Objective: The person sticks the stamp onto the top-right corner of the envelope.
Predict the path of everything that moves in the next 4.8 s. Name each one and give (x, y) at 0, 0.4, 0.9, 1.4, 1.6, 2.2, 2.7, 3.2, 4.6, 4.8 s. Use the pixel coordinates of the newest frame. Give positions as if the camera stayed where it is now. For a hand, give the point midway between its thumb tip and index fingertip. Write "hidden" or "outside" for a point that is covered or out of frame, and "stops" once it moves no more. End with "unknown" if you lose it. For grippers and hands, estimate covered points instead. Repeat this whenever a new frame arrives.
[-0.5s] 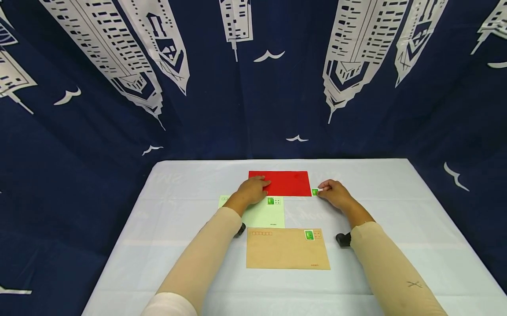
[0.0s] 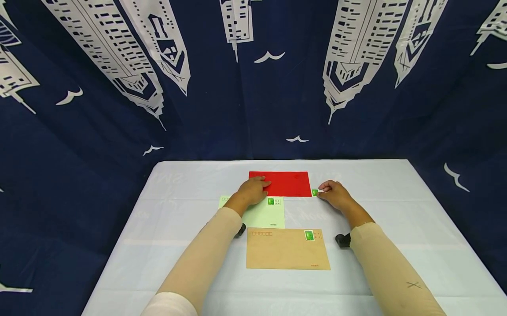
green postage stamp with white border: (315, 192) (316, 192) (316, 191) (316, 191) (316, 191) (317, 192) (318, 187) (318, 183) (303, 176) (302, 174)
right hand: (325, 191) (325, 192) (326, 192) (326, 191) (325, 192) (325, 192) (327, 189) (326, 185) (311, 178) (310, 177)

